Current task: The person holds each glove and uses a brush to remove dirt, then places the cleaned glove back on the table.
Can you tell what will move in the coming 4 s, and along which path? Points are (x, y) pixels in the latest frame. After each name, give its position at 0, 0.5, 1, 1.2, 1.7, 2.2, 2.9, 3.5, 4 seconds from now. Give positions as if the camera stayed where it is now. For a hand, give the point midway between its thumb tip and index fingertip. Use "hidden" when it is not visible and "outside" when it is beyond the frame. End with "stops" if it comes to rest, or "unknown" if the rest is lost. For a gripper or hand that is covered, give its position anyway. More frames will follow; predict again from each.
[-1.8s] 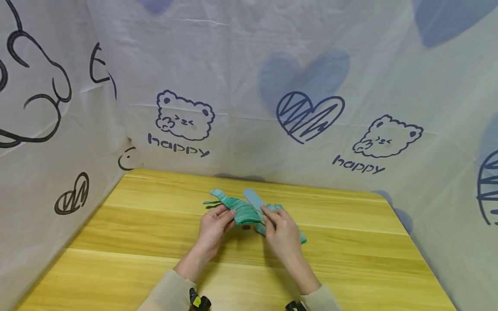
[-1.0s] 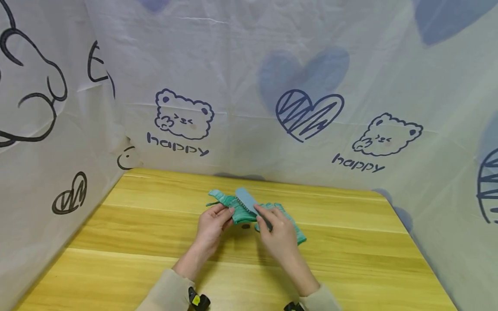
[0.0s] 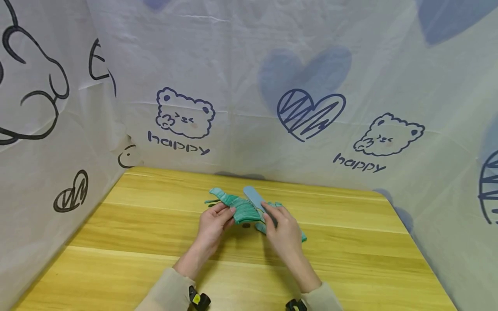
green striped knit glove: (240, 209) (237, 204) (214, 196) (208, 199) (195, 216) (193, 221) (193, 218) stops
light blue cleaning brush: (259, 205) (266, 202) (271, 199) (270, 200) (269, 202) (268, 203) (268, 202) (267, 201) (289, 192)
left hand: (234, 204) (231, 201) (211, 189) (204, 191) (191, 209) (183, 219) (180, 210) (189, 218) (196, 208)
right hand: (260, 206) (266, 204) (271, 201) (269, 202) (268, 203) (267, 204) (267, 205) (268, 203) (287, 195)

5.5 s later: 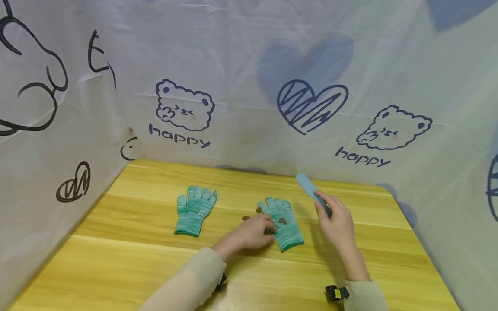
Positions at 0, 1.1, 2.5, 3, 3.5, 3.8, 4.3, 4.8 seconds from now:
green striped knit glove: (283, 224) (284, 231) (285, 237) (281, 238) (274, 226) (265, 214) (247, 203) (245, 204)
light blue cleaning brush: (313, 193) (312, 192) (311, 193) (310, 194) (307, 195) (302, 195) (281, 198) (276, 201)
left hand: (273, 232) (266, 235) (269, 225) (267, 227) (260, 216) (253, 206) (240, 196) (244, 197)
right hand: (311, 195) (310, 195) (309, 195) (308, 196) (305, 197) (300, 197) (281, 201) (275, 203)

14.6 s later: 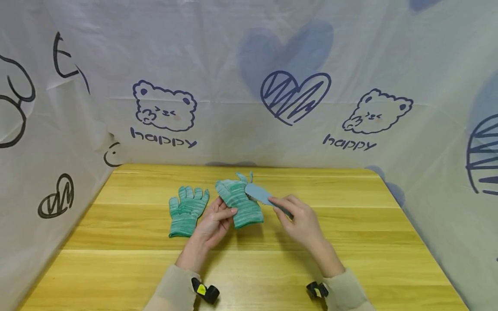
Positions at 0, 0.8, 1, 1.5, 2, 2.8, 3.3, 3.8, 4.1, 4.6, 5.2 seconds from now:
light blue cleaning brush: (268, 200) (273, 199) (277, 195) (263, 199) (275, 193) (275, 198) (264, 202) (273, 197) (265, 202) (268, 202) (265, 199)

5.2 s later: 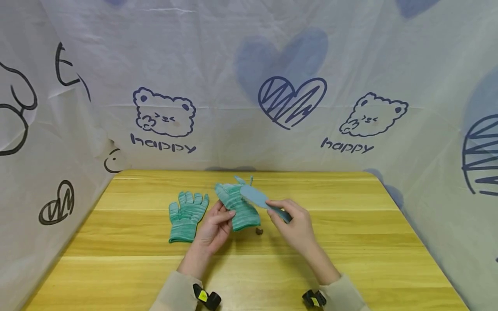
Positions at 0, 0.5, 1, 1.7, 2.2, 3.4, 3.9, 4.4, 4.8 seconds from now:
light blue cleaning brush: (265, 202) (263, 206) (267, 206) (265, 201) (275, 197) (281, 194) (268, 194) (252, 205) (254, 205)
right hand: (265, 206) (262, 206) (266, 203) (266, 200) (274, 196) (280, 194) (263, 202) (247, 221) (247, 223)

